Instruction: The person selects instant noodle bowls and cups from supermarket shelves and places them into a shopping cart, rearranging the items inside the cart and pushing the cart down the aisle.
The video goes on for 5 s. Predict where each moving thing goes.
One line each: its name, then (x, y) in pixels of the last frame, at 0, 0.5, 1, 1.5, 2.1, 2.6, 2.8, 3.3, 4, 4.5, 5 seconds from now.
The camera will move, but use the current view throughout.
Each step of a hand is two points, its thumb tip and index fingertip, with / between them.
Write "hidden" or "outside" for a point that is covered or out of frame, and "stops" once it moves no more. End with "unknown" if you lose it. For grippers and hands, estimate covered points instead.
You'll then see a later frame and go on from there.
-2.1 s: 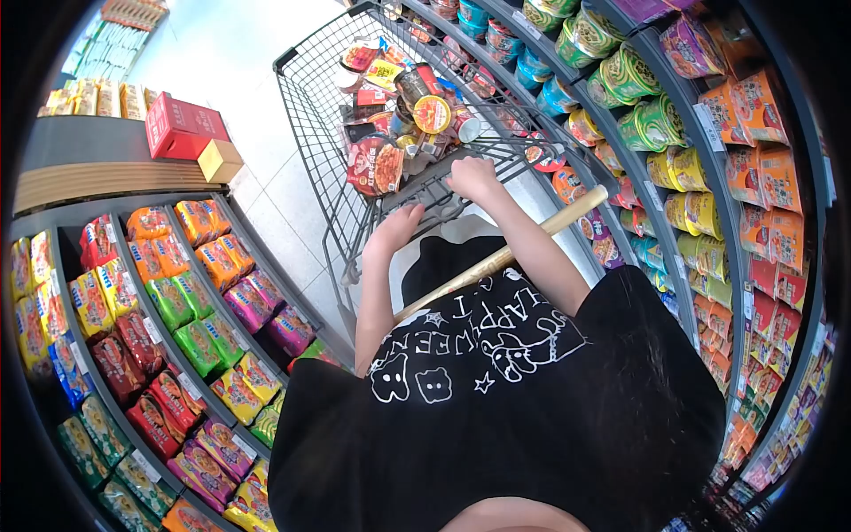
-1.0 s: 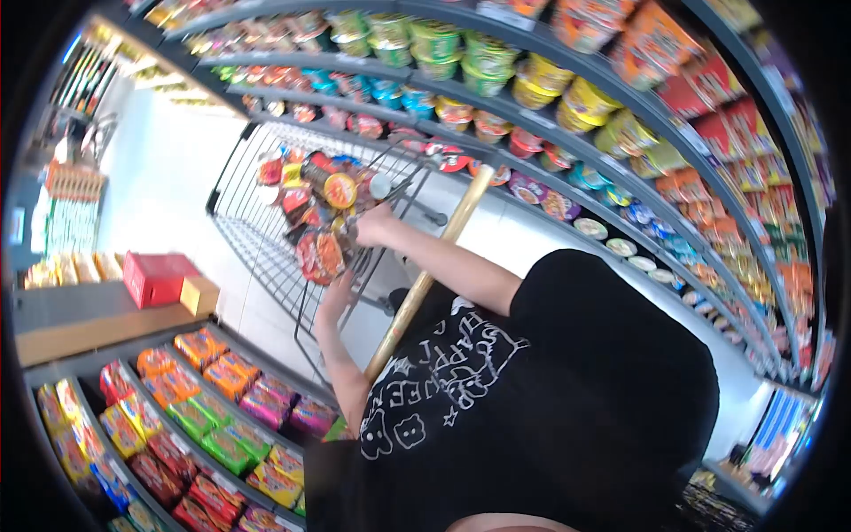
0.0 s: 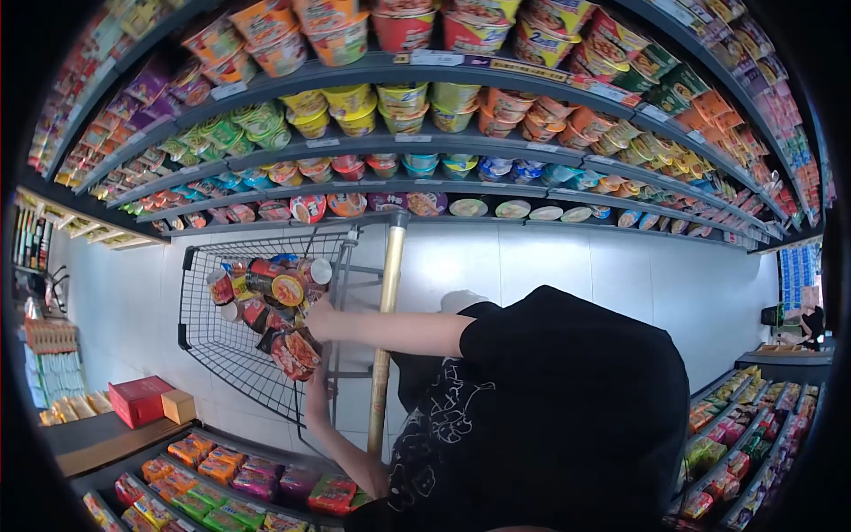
wire shopping cart: (273, 319) (345, 319) (433, 322) (514, 318) (585, 291) (639, 293) (654, 293) (680, 281) (687, 276) (681, 273) (674, 274)
pink noodle bowl with yellow lid: (287, 290) (287, 290) (287, 290) (287, 290) (287, 290) (287, 290) (287, 290) (287, 290) (641, 260) (730, 184) (733, 126)
left hand: (317, 363)/(330, 371) (423, 363)/(431, 368) (507, 354)/(512, 357) (586, 340)/(585, 346) (644, 329)/(638, 334) (682, 309)/(674, 310) (689, 303)/(684, 308) (712, 293)/(709, 296) (720, 293)/(719, 295) (715, 292)/(712, 294) (706, 290)/(704, 294)
right hand: (326, 334)/(326, 325) (403, 332)/(396, 319) (501, 321)/(488, 310) (576, 308)/(567, 300) (629, 296)/(621, 294) (673, 283)/(668, 279) (688, 274)/(684, 270) (711, 270)/(707, 263) (656, 259)/(644, 240) (744, 182)/(738, 175) (745, 121)/(741, 116)

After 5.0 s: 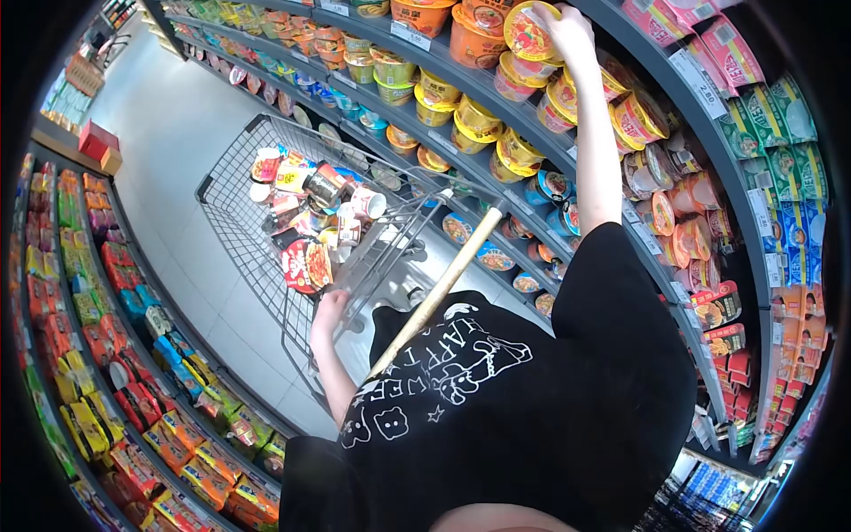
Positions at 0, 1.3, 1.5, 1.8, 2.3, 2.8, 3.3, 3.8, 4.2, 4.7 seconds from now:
wire shopping cart: (323, 233) (314, 235) (313, 238) (312, 235) (315, 229) (315, 229) (315, 229) (315, 229) (315, 233) (303, 223)
brown and white noodle bowl: hidden (342, 219) (346, 217) (346, 216) (325, 224) (349, 249) (658, 191) (668, 168) stops
left hand: (344, 292)/(347, 300) (343, 291)/(346, 295) (348, 291)/(351, 296) (352, 289)/(354, 295) (324, 272)/(287, 259) (342, 272)/(321, 227) (358, 263)/(358, 253) (359, 264)/(358, 253) (359, 264)/(362, 259) (364, 276)/(368, 272)
right hand: (548, 8)/(557, 12) (351, 231)/(353, 205) (339, 230)/(356, 210) (339, 233)/(363, 208) (327, 218)/(331, 225) (351, 284)/(363, 217) (632, 184)/(677, 212) (662, 155)/(698, 184) (361, 189)/(342, 163) (353, 209)/(349, 196)

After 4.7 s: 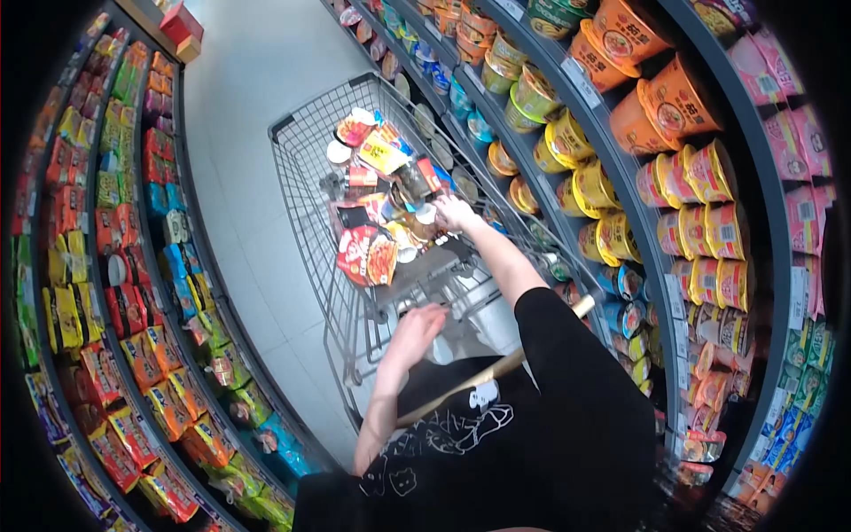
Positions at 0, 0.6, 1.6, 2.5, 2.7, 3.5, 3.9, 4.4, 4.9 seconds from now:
wire shopping cart: (392, 226) (389, 220) (419, 248) (419, 248) (419, 248) (427, 261) (420, 226) (415, 215) (380, 210)
dark pink noodle bowl with white base: (448, 210) (449, 206) (451, 306) (728, 440) (726, 429) stops
left hand: (442, 319)/(445, 312) (435, 321)/(439, 315) (438, 316)/(419, 273) (479, 341)/(485, 322) (477, 340)/(485, 322) (473, 330)/(479, 311) (408, 242)/(408, 239) (387, 217)/(379, 214) (346, 166)/(330, 146)
right hand: (436, 219)/(437, 203) (436, 221)/(441, 202) (456, 352)/(480, 309) (728, 432)/(730, 457) (722, 423)/(724, 450) (494, 362)/(497, 360) (498, 364)/(495, 361) (499, 367)/(496, 363) (496, 401)/(494, 391)

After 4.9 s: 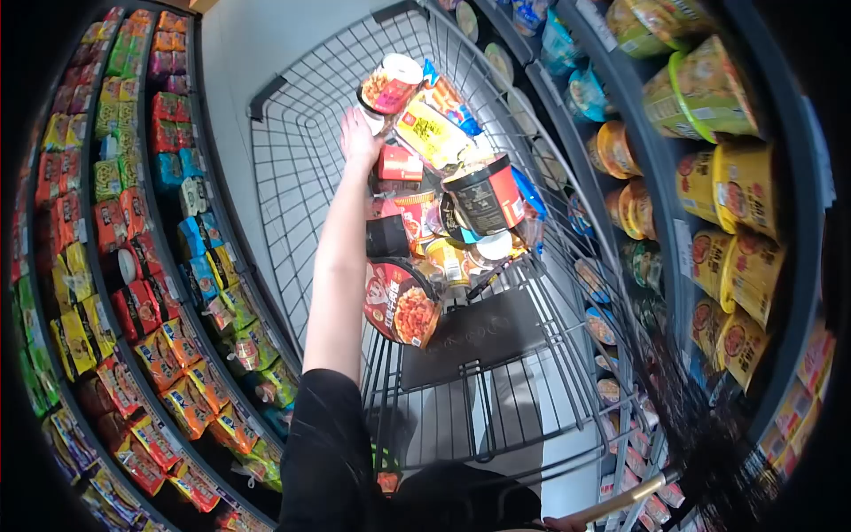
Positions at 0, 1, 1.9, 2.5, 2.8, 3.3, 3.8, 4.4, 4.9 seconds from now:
wire shopping cart: (425, 239) (460, 335) outside outside outside outside outside outside outside
orange noodle bowl with white base: (368, 122) (471, 384) outside hidden hidden hidden hidden hidden hidden
black and red noodle cup: (484, 197) (484, 197) (484, 197) (484, 197) (484, 197) (484, 197) (484, 197) (507, 345) (517, 437)
tall noodle cup with yellow-green lid: (495, 250) (495, 250) (495, 250) (495, 250) (495, 250) (495, 250) (495, 250) (495, 250) (499, 301)
left hand: (380, 139)/(354, 110) (446, 400)/(433, 339) outside (613, 525)/(648, 507) (612, 525)/(644, 502) outside outside (511, 426)/(527, 412) (515, 494)/(477, 468)
right hand: (525, 527)/(528, 514) (500, 494)/(504, 492) outside unknown

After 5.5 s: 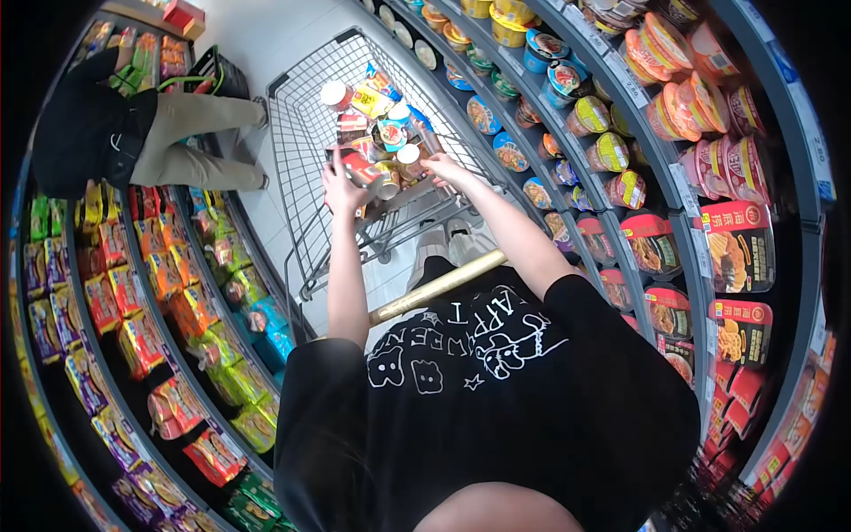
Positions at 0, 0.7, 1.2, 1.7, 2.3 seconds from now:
black and red noodle cup: (364, 173) (351, 208) stops
tall noodle cup with yellow-green lid: (411, 160) (429, 180) (434, 189) (422, 155) (580, 221)
left hand: (371, 188)/(334, 148) (405, 216)/(399, 195) (404, 216)/(400, 198) (404, 170)/(393, 159) (531, 238)/(551, 181)
right hand: (418, 162)/(425, 167) (430, 190)/(430, 177) (432, 194)/(432, 166) (437, 157)/(452, 148) (570, 247)/(621, 226)

